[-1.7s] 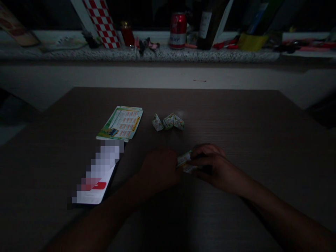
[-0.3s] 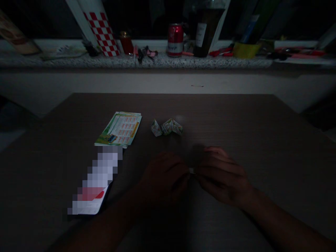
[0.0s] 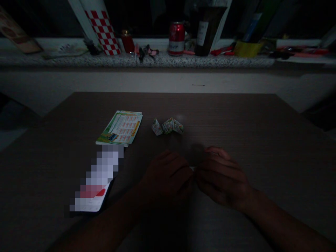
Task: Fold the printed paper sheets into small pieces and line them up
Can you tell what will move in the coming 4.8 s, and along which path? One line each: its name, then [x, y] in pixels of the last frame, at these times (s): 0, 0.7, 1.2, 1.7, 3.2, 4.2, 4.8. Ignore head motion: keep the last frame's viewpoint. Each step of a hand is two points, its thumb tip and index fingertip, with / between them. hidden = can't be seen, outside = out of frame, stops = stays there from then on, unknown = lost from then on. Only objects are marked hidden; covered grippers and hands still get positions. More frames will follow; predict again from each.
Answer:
left hand: [189, 177]/[189, 179] [188, 172]/[186, 175] [177, 163]/[176, 165] [182, 169]/[183, 167] [182, 185]/[186, 177] [185, 179]/[186, 176] [184, 171]/[184, 170]
right hand: [197, 179]/[195, 179] [198, 181]/[197, 181] [210, 173]/[209, 177] [204, 170]/[201, 171] [196, 184]/[191, 176] [196, 177]/[194, 176] [194, 172]/[194, 175]

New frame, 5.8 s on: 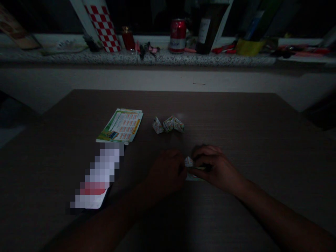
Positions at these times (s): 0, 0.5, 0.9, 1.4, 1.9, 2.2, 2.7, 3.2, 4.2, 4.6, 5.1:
small folded printed paper sheet: [190, 169] [190, 170] [191, 170] [190, 170] [190, 170] [188, 170] [188, 170] [192, 170] [202, 162] [201, 162] [201, 165]
left hand: [185, 168]/[185, 168] [185, 168]/[185, 168] [185, 168]/[184, 169] [185, 168]/[185, 169] [190, 172]/[182, 170] [178, 171]/[171, 172] [172, 172]/[178, 165] [181, 170]/[187, 168] [186, 166]/[185, 169] [186, 163]/[184, 172] [188, 168]/[180, 181]
right hand: [191, 171]/[194, 170] [195, 172]/[201, 173] [205, 171]/[209, 172] [199, 171]/[203, 173] [197, 171]/[201, 173] [197, 172]/[201, 173] [196, 171]/[190, 158] [195, 171]/[193, 160] [201, 161]/[210, 159] [201, 162]/[211, 161] [202, 164]/[211, 160]

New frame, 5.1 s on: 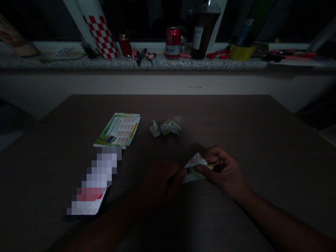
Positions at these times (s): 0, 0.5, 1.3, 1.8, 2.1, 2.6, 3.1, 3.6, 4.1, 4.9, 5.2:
small folded printed paper sheet: [196, 168] [192, 168] [182, 165] [180, 166] [180, 166] [180, 166] [181, 167] [183, 171] [184, 172] [183, 173] [190, 173]
left hand: [183, 171]/[176, 185] [191, 180]/[188, 160] [184, 169]/[183, 163] [184, 168]/[183, 165] [185, 167]/[183, 164] [185, 168]/[183, 164] [185, 168]/[184, 165] [188, 171]/[184, 161] [190, 171]/[183, 158] [186, 170]/[181, 155] [187, 170]/[193, 163]
right hand: [197, 166]/[206, 163] [193, 169]/[198, 159] [193, 169]/[195, 158] [195, 167]/[197, 167] [195, 166]/[193, 164] [193, 167]/[192, 169] [192, 167]/[193, 175] [194, 166]/[204, 179] [193, 167]/[209, 181] [194, 173]/[186, 170] [197, 170]/[191, 168]

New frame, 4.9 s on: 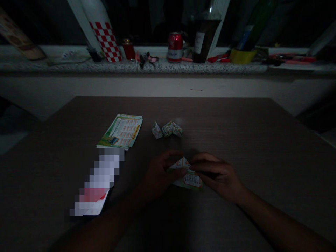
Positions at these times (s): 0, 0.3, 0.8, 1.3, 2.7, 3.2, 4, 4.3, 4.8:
small folded printed paper sheet: [185, 174] [193, 174] [197, 180] [189, 166] stops
left hand: [188, 171]/[183, 156] [190, 171]/[195, 164] [190, 185]/[191, 166] [183, 174]/[182, 169] [182, 173]/[184, 169] [180, 170]/[184, 165] [181, 169]/[185, 166] [181, 169]/[185, 165] [181, 169]/[186, 162]
right hand: [197, 174]/[188, 171] [199, 172]/[194, 169] [197, 167]/[189, 163] [196, 176]/[192, 163] [194, 171]/[185, 161] [194, 169]/[186, 157] [191, 170]/[185, 157] [194, 169]/[186, 160] [204, 167]/[196, 155]

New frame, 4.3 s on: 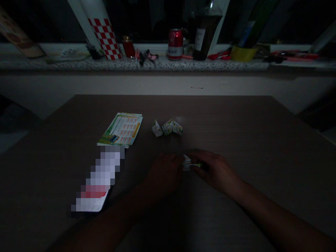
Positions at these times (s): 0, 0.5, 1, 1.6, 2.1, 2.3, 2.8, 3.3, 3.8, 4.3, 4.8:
small folded printed paper sheet: [187, 163] [188, 164] [189, 164] [196, 161] [196, 162] [196, 163] [197, 161] [200, 158] stops
left hand: [181, 167]/[185, 163] [181, 167]/[186, 160] [182, 168]/[186, 161] [185, 165]/[185, 159] [192, 170]/[188, 169] [191, 170]/[188, 171] [189, 167]/[185, 174] [186, 165]/[184, 165] [187, 164]/[182, 164] [183, 160]/[179, 161] [188, 165]/[186, 163]
right hand: [194, 167]/[186, 157] [204, 165]/[196, 153] [189, 170]/[183, 156] [194, 167]/[196, 154] [193, 167]/[194, 152] [194, 167]/[193, 154] [195, 166]/[195, 154] [196, 163]/[198, 152] [196, 163]/[199, 153] [198, 160]/[202, 152] [198, 160]/[201, 153]

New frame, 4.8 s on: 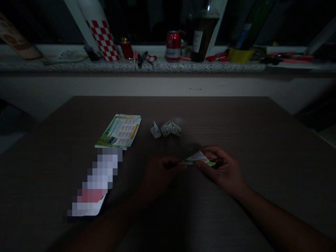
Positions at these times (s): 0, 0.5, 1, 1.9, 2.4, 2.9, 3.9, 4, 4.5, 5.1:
small folded printed paper sheet: [198, 158] [200, 157] [199, 159] [197, 162] [199, 159] [193, 156] [188, 157] [188, 157] [189, 161] [186, 156]
left hand: [187, 167]/[185, 164] [183, 163]/[177, 153] [186, 166]/[183, 166] [186, 168]/[178, 180] [181, 160]/[178, 171] [182, 162]/[181, 171] [184, 162]/[188, 181] [184, 162]/[189, 180] [185, 164]/[190, 180] [182, 159]/[187, 174]
right hand: [196, 162]/[199, 154] [197, 162]/[200, 154] [197, 162]/[199, 155] [195, 168]/[197, 155] [198, 164]/[199, 151] [199, 161]/[202, 149] [200, 158]/[198, 155] [199, 158]/[196, 157] [203, 161]/[207, 178] [206, 156]/[204, 163]

